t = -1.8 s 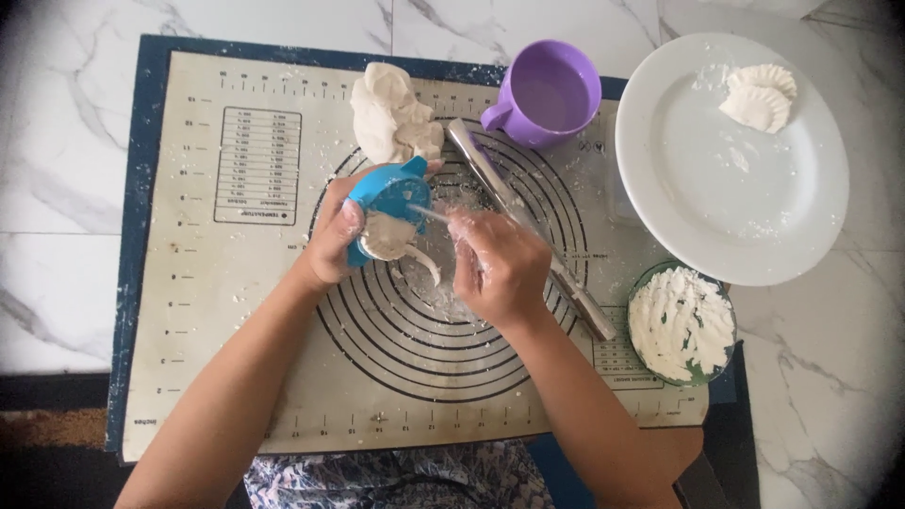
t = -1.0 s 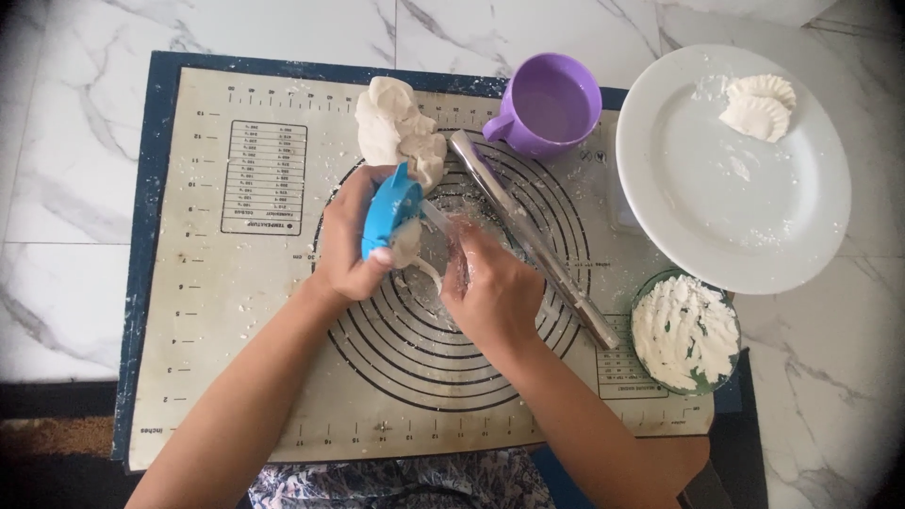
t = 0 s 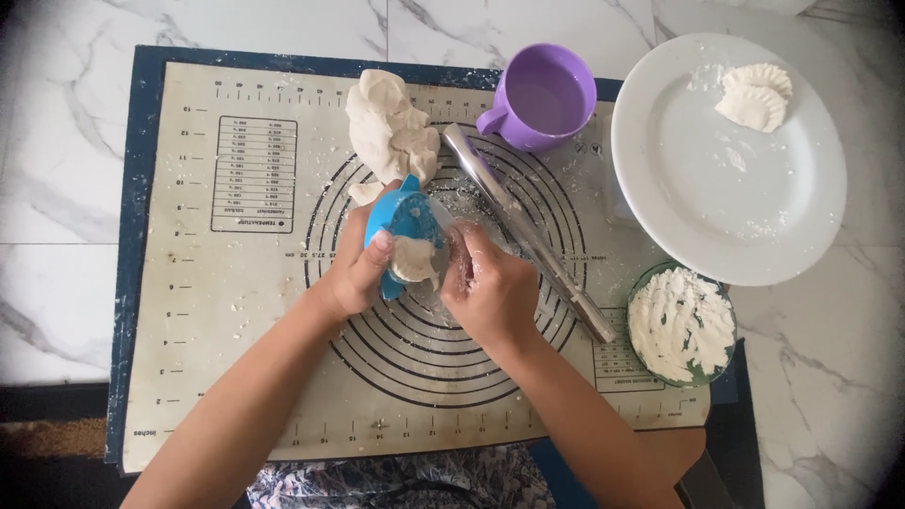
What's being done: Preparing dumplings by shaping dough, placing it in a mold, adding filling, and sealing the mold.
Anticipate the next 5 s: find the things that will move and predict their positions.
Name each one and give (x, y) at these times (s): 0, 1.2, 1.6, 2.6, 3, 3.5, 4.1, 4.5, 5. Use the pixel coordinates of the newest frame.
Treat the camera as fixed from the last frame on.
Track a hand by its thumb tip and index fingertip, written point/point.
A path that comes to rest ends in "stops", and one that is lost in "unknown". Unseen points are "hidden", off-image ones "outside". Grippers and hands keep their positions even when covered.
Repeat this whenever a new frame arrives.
blue dumpling mold: (403, 229) (401, 223) (402, 213) (418, 245) (417, 253) (423, 274) (409, 254) (398, 222) (387, 207)
crimped white dumpling: (412, 259) (395, 250) (400, 246) (412, 265) (411, 268) (420, 283) (401, 270) (384, 250) (377, 243)
left hand: (395, 234)/(432, 209) (362, 183)/(423, 186) (378, 211)/(442, 189) (386, 191)/(460, 186) (396, 183)/(454, 197) (415, 200)/(455, 233) (402, 190)/(452, 231) (371, 169)/(459, 183) (355, 192)/(433, 153)
right hand: (459, 245)/(454, 230) (466, 235)/(452, 228) (469, 240)/(462, 229) (480, 239)/(458, 225) (478, 243)/(456, 228) (474, 239)/(445, 236) (469, 230)/(442, 234) (478, 230)/(449, 223) (451, 243)/(430, 234)

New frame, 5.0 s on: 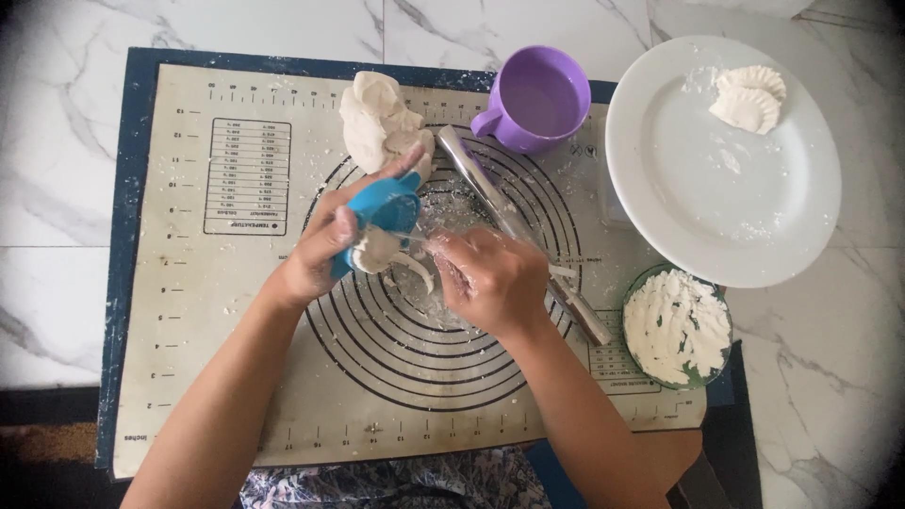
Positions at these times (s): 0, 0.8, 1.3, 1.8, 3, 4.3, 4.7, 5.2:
blue dumpling mold: (382, 215) (389, 220) (384, 221) (405, 227) (306, 159) (320, 167) stops
clear plastic knife: (441, 245) (435, 244) (436, 246) (440, 249) (456, 247) (456, 266) stops
crimped white dumpling: (373, 250) (376, 250) (367, 252) (384, 257) (369, 292) (537, 203) (733, 158) (747, 129)
left hand: (349, 201)/(429, 160) (345, 195)/(426, 205) (324, 187)/(428, 210) (372, 183)/(431, 192) (210, 150)/(222, 122) (232, 146)/(321, 126) (237, 154)/(332, 133) (240, 145)/(333, 129)
right hand: (448, 249)/(427, 241) (446, 250)/(427, 240) (445, 254)/(422, 242) (429, 251)/(428, 246) (430, 239)/(423, 237) (536, 216)/(549, 210) (773, 167)/(743, 165) (750, 144)/(767, 119)

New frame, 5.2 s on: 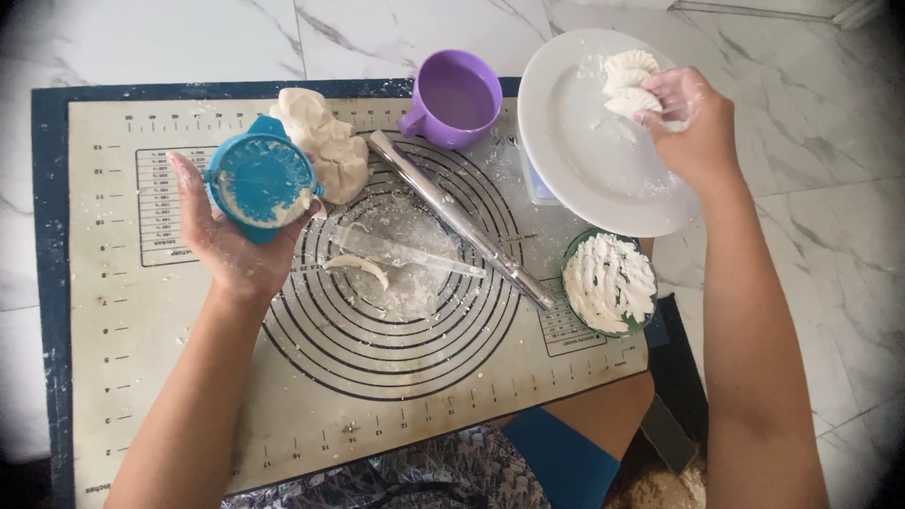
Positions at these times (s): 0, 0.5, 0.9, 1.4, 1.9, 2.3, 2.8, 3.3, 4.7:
blue dumpling mold: (263, 181) (263, 181) (276, 185) (312, 200) (286, 194) (324, 200) (324, 209) (309, 196) (314, 207)
clear plastic knife: (402, 252) (402, 252) (402, 252) (414, 251) (368, 211) (356, 228) (350, 240) (375, 244) (350, 233)
left hand: (172, 163)/(263, 142) (173, 164)/(261, 147) (204, 167)/(273, 143) (245, 184)/(325, 150) (226, 197)/(267, 153) (289, 201)/(338, 162) (297, 214)/(339, 174) (284, 197)/(323, 158) (278, 217)/(317, 170)
right hand: (639, 115)/(648, 91) (601, 135)/(598, 116) (565, 142)/(570, 136) (412, 263)/(406, 249) (379, 234)/(375, 200) (347, 232)/(344, 224) (345, 248)/(341, 240) (357, 251)/(335, 250) (346, 241)/(344, 236)

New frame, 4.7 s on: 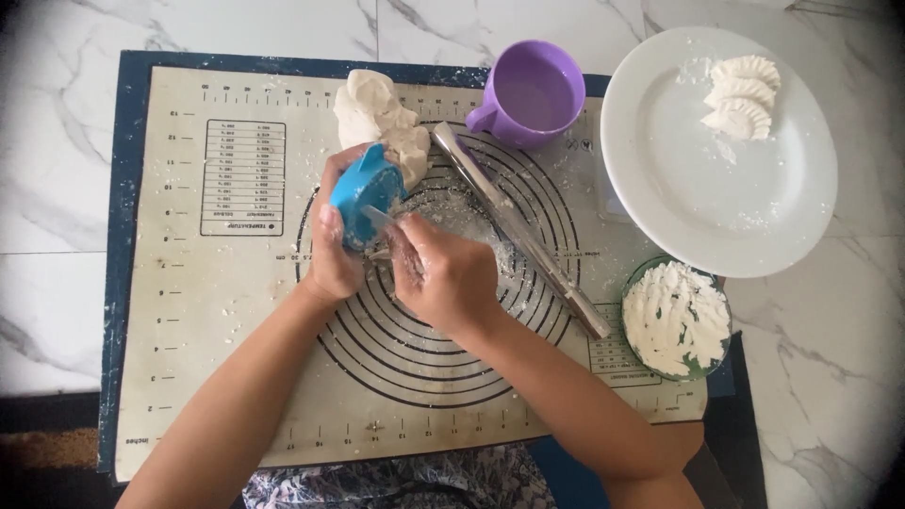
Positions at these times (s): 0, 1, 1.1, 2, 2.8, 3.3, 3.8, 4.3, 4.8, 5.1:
blue dumpling mold: (366, 199) (358, 195) (359, 199) (359, 197) (362, 196) (358, 196) (369, 207) (379, 209) (376, 214) (379, 218)
clear plastic knife: (399, 233) (404, 254) (404, 255) (401, 236) (399, 243) (386, 244) (400, 251) (406, 220) (394, 236) (394, 251)
left hand: (328, 207)/(374, 159) (305, 202)/(358, 149) (308, 202)/(359, 153) (314, 208)/(360, 151) (306, 199)/(371, 153) (304, 205)/(360, 152) (315, 191)/(387, 168) (343, 208)/(395, 172) (348, 219)/(390, 144) (356, 226)/(398, 153)
right hand: (394, 239)/(392, 233) (384, 259)/(384, 252) (383, 261)/(383, 253) (393, 237)/(391, 232) (380, 243)/(379, 242) (377, 243)/(377, 241) (377, 261)/(387, 263) (407, 220)/(399, 225) (398, 240)/(387, 276) (391, 251)/(387, 266)

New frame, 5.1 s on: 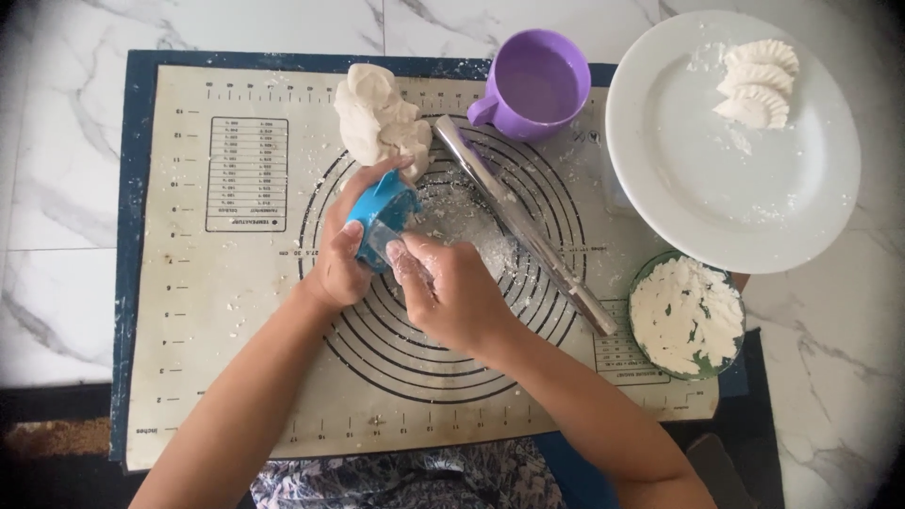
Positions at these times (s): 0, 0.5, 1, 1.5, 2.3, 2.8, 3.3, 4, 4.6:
blue dumpling mold: (383, 219) (392, 225) (378, 213) (381, 237) (391, 245) (392, 243) (387, 234) (388, 203) (378, 208)
clear plastic knife: (399, 253) (398, 257) (453, 201) (458, 227) (463, 228) (468, 226) (475, 224) (455, 205) (430, 216)
left hand: (359, 228)/(402, 154) (350, 214)/(417, 152) (315, 166)/(410, 152) (338, 163)/(427, 185) (398, 189)/(436, 178) (394, 193)/(438, 198) (385, 190)/(422, 188) (378, 198)/(410, 168) (387, 224)/(396, 162)
right hand: (395, 252)/(391, 267) (396, 255)/(398, 283) (432, 210)/(434, 187) (406, 243)/(426, 201) (413, 239)/(442, 220) (420, 233)/(448, 219) (436, 226)/(456, 213) (462, 217)/(459, 197) (434, 237)/(436, 231)

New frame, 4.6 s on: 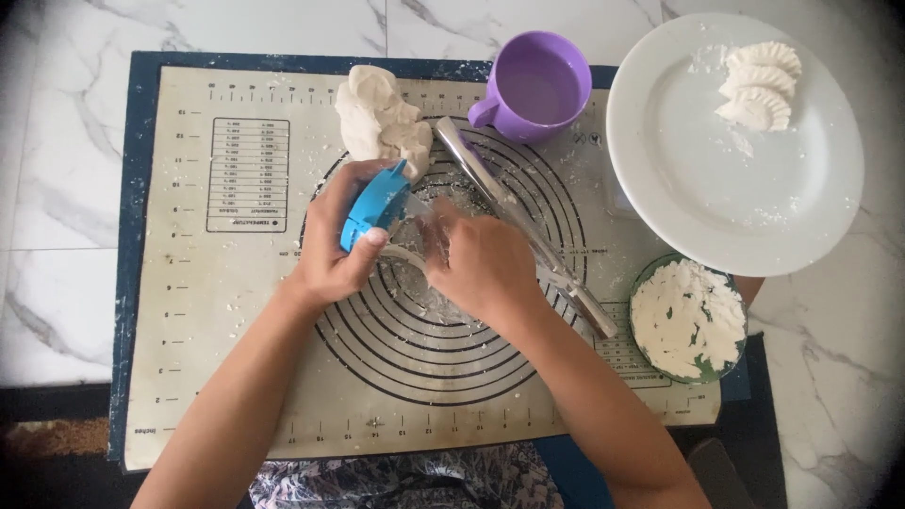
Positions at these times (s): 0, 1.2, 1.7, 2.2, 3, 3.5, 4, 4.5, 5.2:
blue dumpling mold: (376, 208) (350, 199) (342, 195) (342, 192) (357, 201) (363, 201) (362, 201) (372, 202) (370, 204)
clear plastic knife: (428, 216) (426, 225) (422, 225) (411, 239) (425, 235) (430, 241) (417, 242) (421, 245) (414, 238)
left hand: (385, 224)/(395, 162) (302, 213)/(353, 150) (282, 195)/(344, 146) (281, 191)/(343, 146) (315, 195)/(380, 156) (308, 181)/(382, 156) (315, 184)/(383, 159) (396, 237)/(388, 160) (364, 223)/(393, 164)
right hand: (433, 238)/(434, 232) (419, 238)/(424, 240) (416, 243)/(417, 229) (407, 255)/(401, 243) (418, 246)/(418, 247) (419, 242)/(422, 233) (412, 254)/(412, 259) (400, 254)/(413, 259) (406, 239)/(418, 240)

